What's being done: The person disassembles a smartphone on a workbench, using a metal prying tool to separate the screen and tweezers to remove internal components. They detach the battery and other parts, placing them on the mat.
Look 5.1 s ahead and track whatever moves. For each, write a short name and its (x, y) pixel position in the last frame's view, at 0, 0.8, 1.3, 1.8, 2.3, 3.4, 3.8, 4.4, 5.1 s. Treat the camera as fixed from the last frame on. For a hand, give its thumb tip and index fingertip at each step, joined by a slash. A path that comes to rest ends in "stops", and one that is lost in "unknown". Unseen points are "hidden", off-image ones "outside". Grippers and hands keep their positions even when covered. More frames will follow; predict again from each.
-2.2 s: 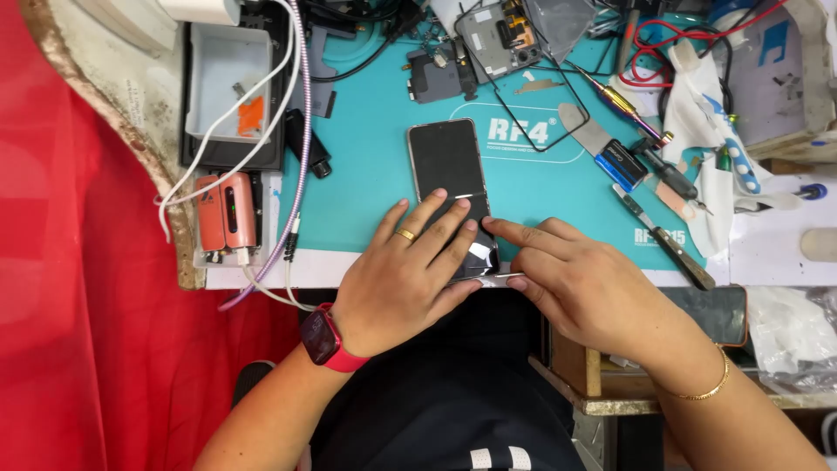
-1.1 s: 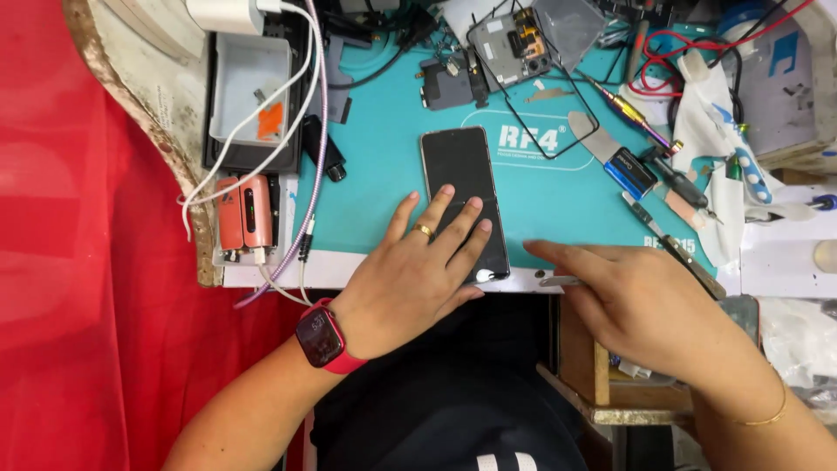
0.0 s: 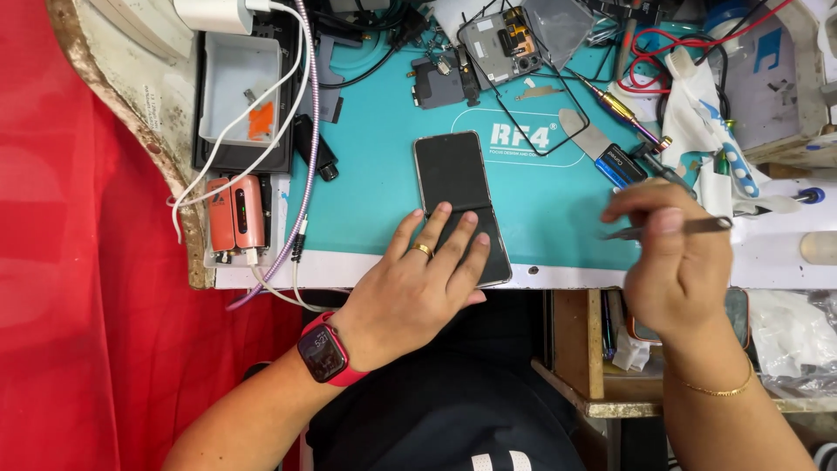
perforated metal tweezers: (670, 229) (615, 214) (588, 209) (570, 209) (565, 215) (564, 123) (486, 74) (572, 216) (567, 216)
left hand: (488, 293)/(483, 241) (484, 327)/(487, 254) (480, 291)/(484, 248) (485, 295)/(478, 238) (460, 290)/(477, 238) (453, 294)/(477, 238) (451, 297)/(476, 238) (455, 293)/(478, 238) (452, 290)/(475, 237)
right hand: (670, 208)/(609, 218) (564, 239)/(569, 225) (536, 233)/(540, 221) (522, 223)/(518, 221) (520, 224)/(514, 225) (524, 152)/(527, 157) (470, 125)/(473, 128) (521, 226)/(518, 221) (517, 225)/(515, 222)

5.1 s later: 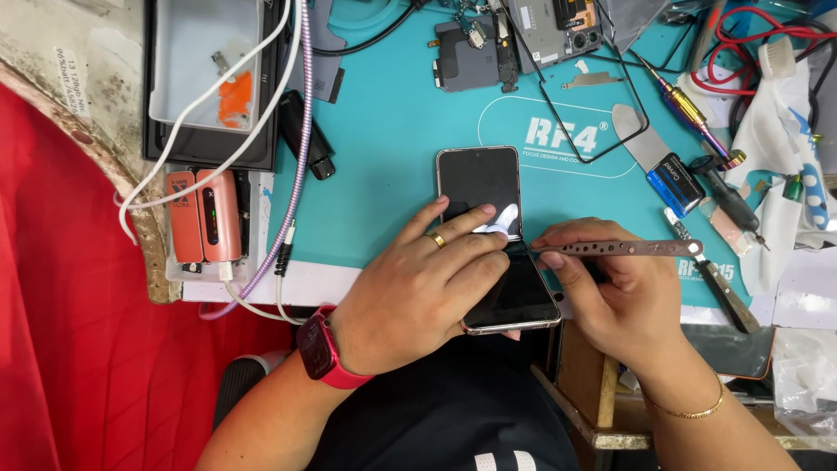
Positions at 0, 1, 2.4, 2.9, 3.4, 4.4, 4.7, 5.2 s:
foldable smartphone with black screen: (489, 243) (491, 242) (489, 243) (484, 247) (486, 245) (542, 246) (591, 254) (595, 292)
perforated metal tweezers: (615, 249) (613, 265) (608, 275) (706, 239) hidden hidden hidden (679, 238)
left hand: (465, 315)/(500, 263) (468, 310)/(501, 264) (469, 311)/(501, 263) (477, 273)/(495, 273) (462, 298)/(500, 273) (552, 290)/(560, 268) (610, 270)/(616, 261) (587, 366)/(563, 257)
right hand: (551, 251)/(547, 246) (549, 252)/(550, 249) (550, 253)/(547, 249) (672, 265)/(682, 259) (566, 226)/(571, 217) (595, 395)/(664, 219) (662, 332)/(703, 220) (711, 250)/(585, 221)

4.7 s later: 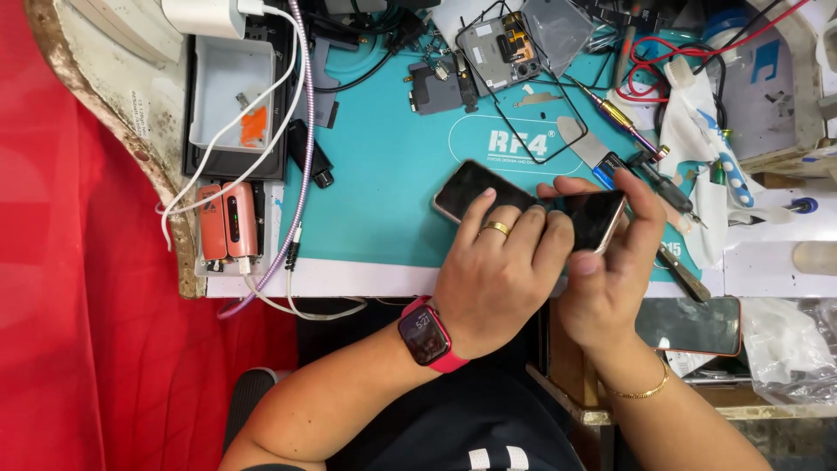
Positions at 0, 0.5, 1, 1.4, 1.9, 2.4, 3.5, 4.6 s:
foldable smartphone with black screen: (534, 216) (542, 247) (473, 241) (458, 241) stops
perforated metal tweezers: hidden (605, 201) (611, 218) (654, 210) (575, 217) (559, 231) stops
left hand: (550, 227)/(556, 221) (534, 296)/(508, 215) (472, 256)/(494, 265) (438, 281)/(476, 258) (429, 272)/(478, 259) (434, 268)/(475, 255) (436, 254)/(468, 255) (436, 258)/(469, 254)
right hand: (587, 262)/(614, 181) (628, 206)/(535, 199) (620, 242)/(629, 225) (650, 229)/(637, 225) (533, 240)/(533, 227) (515, 243)/(513, 239) stops

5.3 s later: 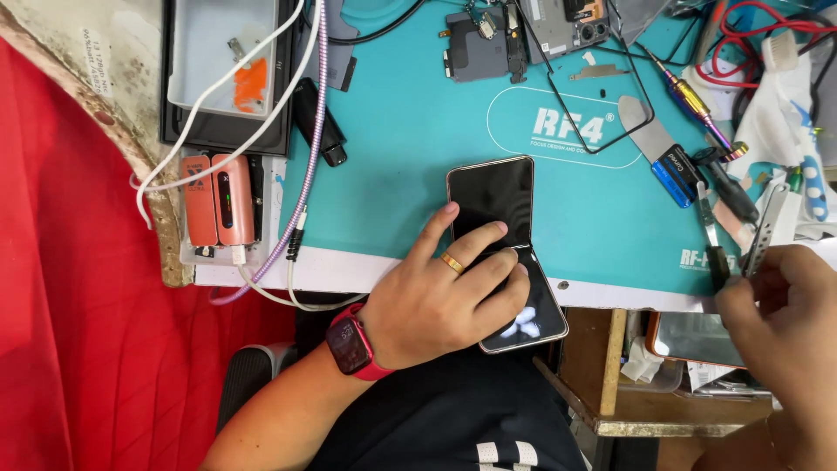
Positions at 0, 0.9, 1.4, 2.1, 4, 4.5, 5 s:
foldable smartphone with black screen: (500, 251) (495, 257) (492, 255) (517, 250) hidden hidden hidden
small silver component with flex cable: (487, 26) (487, 26) (487, 26) (487, 26) (487, 26) (500, 119) (514, 210)
left hand: (508, 263)/(511, 278) (497, 273)/(506, 285) (501, 269)/(509, 281) (509, 251)/(530, 190) (454, 73)/(455, 43) (475, 29)/outside (504, 215)/(539, 190)
right hand: (734, 285)/(745, 273) (544, 237)/(552, 170) (636, 93)/(644, 37) (524, 308)/(608, 228) outside (829, 192)/outside (835, 192)/outside

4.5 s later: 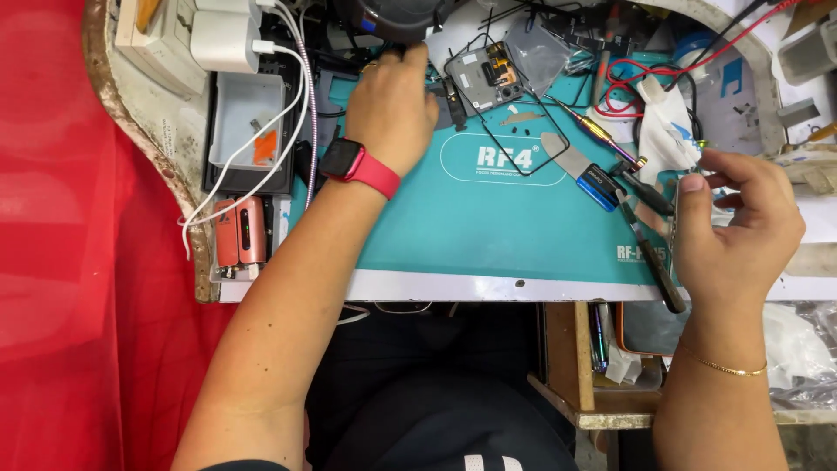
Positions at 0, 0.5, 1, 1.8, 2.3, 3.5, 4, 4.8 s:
perforated metal tweezers: (674, 225) (674, 225) (674, 225) (674, 225) (674, 225) (739, 205) (754, 235) (780, 289)
small silver component with flex cable: (446, 152) (463, 219) (462, 212) (462, 212) (462, 212) hidden hidden hidden
left hand: (423, 97)/(419, 59) (452, 221)/(474, 198) (534, 101)/(499, 119) (472, 81)/(449, 120) (474, 77)/(451, 113) (426, 89)/(431, 77) (431, 74)/(430, 50) (467, 132)/(508, 130)
right hand: (694, 178)/(702, 161) (697, 177)/(703, 162) (783, 179)/(768, 173) (734, 181)/(723, 178) (714, 183)/(705, 187) (736, 184)/(730, 187) unknown

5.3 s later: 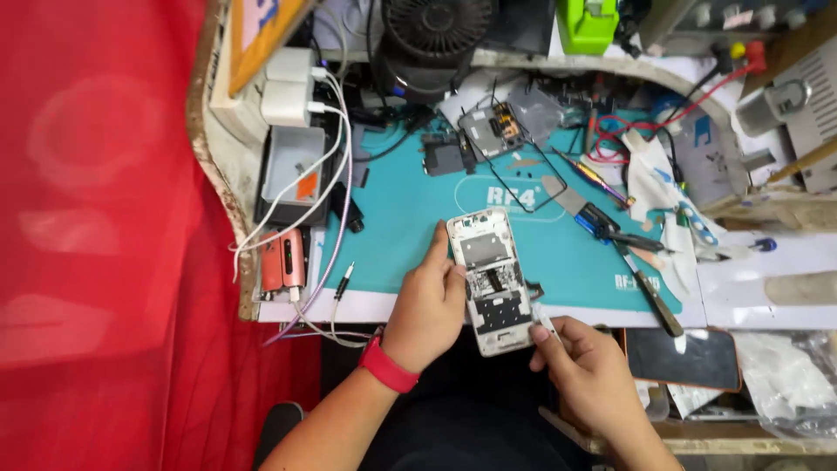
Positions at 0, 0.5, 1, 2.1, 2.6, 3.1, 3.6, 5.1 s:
perforated metal tweezers: (545, 322) (576, 314) hidden (651, 263) (588, 269) (569, 263) (533, 277) (530, 278)
white phone chassis with black panels: (492, 281) (497, 282) (512, 323) (487, 274) stops
left hand: (459, 267)/(441, 218) (459, 269)/(438, 224) (474, 303)/(456, 251) (449, 264)/(455, 251) (480, 293)/(482, 257) (471, 267)/(463, 275) (473, 274)/(485, 258) (474, 273)/(484, 259)
right hand: (538, 328)/(535, 351) (569, 327)/(559, 321) (552, 351)/(542, 352) (638, 251)/(621, 248) (591, 294)/(568, 264) (577, 277)/(574, 261) (549, 275)/(545, 274) (551, 273)/(545, 274)

